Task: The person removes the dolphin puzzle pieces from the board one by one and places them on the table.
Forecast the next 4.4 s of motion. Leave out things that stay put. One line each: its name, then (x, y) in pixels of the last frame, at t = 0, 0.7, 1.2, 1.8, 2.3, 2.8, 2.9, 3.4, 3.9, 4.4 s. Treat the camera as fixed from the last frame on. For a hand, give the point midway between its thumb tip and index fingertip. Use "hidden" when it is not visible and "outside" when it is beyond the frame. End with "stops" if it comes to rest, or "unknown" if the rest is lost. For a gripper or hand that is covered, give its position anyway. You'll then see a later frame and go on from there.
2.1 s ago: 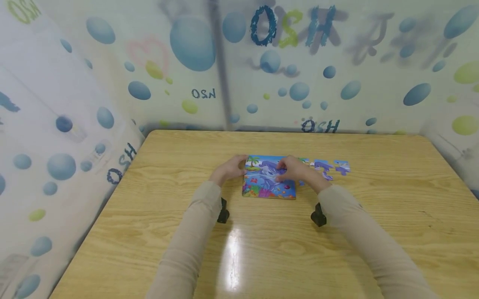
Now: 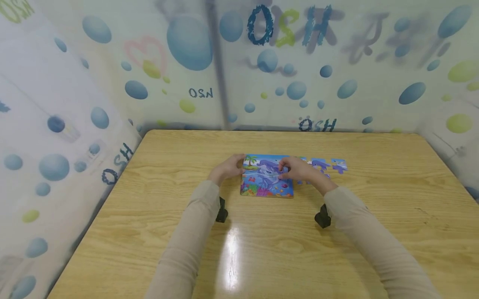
blue puzzle piece with dolphin body: (284, 174) (284, 174) (283, 175) (283, 174) (283, 173) (287, 171) (291, 170) (313, 174) (341, 178) (345, 182)
right hand: (276, 175) (276, 175) (275, 175) (276, 174) (275, 172) (285, 170) (289, 170) (310, 172) (335, 175) (341, 179)

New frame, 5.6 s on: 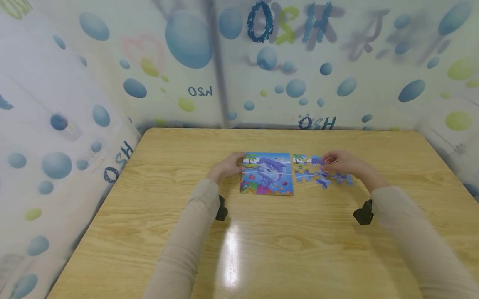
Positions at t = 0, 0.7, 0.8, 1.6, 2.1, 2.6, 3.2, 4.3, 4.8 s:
corner puzzle piece with green coral: (249, 186) (249, 186) (249, 186) (249, 186) (248, 186) (249, 184) (250, 182) (299, 182) (307, 191)
right hand: (316, 165) (280, 165) (275, 166) (248, 178) (247, 180) (247, 180) (248, 177) (296, 179) (305, 187)

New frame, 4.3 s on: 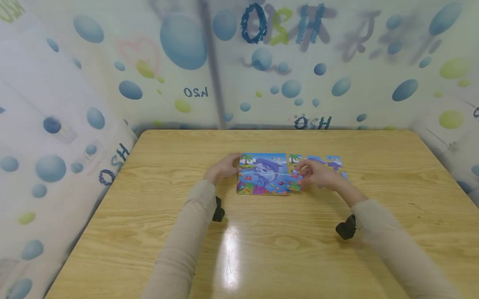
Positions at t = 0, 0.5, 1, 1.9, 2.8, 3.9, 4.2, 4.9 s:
corner puzzle piece with green coral: (295, 182) (303, 191) stops
puzzle piece with pink coral: (262, 189) (262, 189) (262, 189) (262, 189) (262, 189) (262, 190) (262, 189) (270, 183)
right hand: (292, 178) (301, 187) (301, 187) (274, 172) (251, 182) (251, 183) (250, 182) (258, 177)

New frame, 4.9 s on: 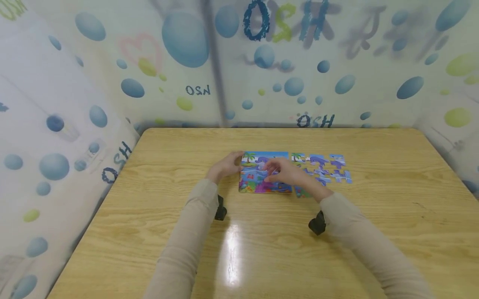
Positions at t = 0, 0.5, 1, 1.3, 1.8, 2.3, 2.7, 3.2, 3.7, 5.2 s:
puzzle piece with pink coral: (272, 182) (291, 180) (317, 183) (325, 191) stops
blue corner puzzle piece with red fish: (284, 189) (284, 189) (284, 189) (284, 189) (284, 189) (284, 189) (284, 189) (284, 189) (284, 187) (346, 190)
right hand: (260, 176) (282, 175) (309, 178) (320, 185) (325, 189) (318, 183) (292, 178) (272, 177) (271, 183) (337, 183)

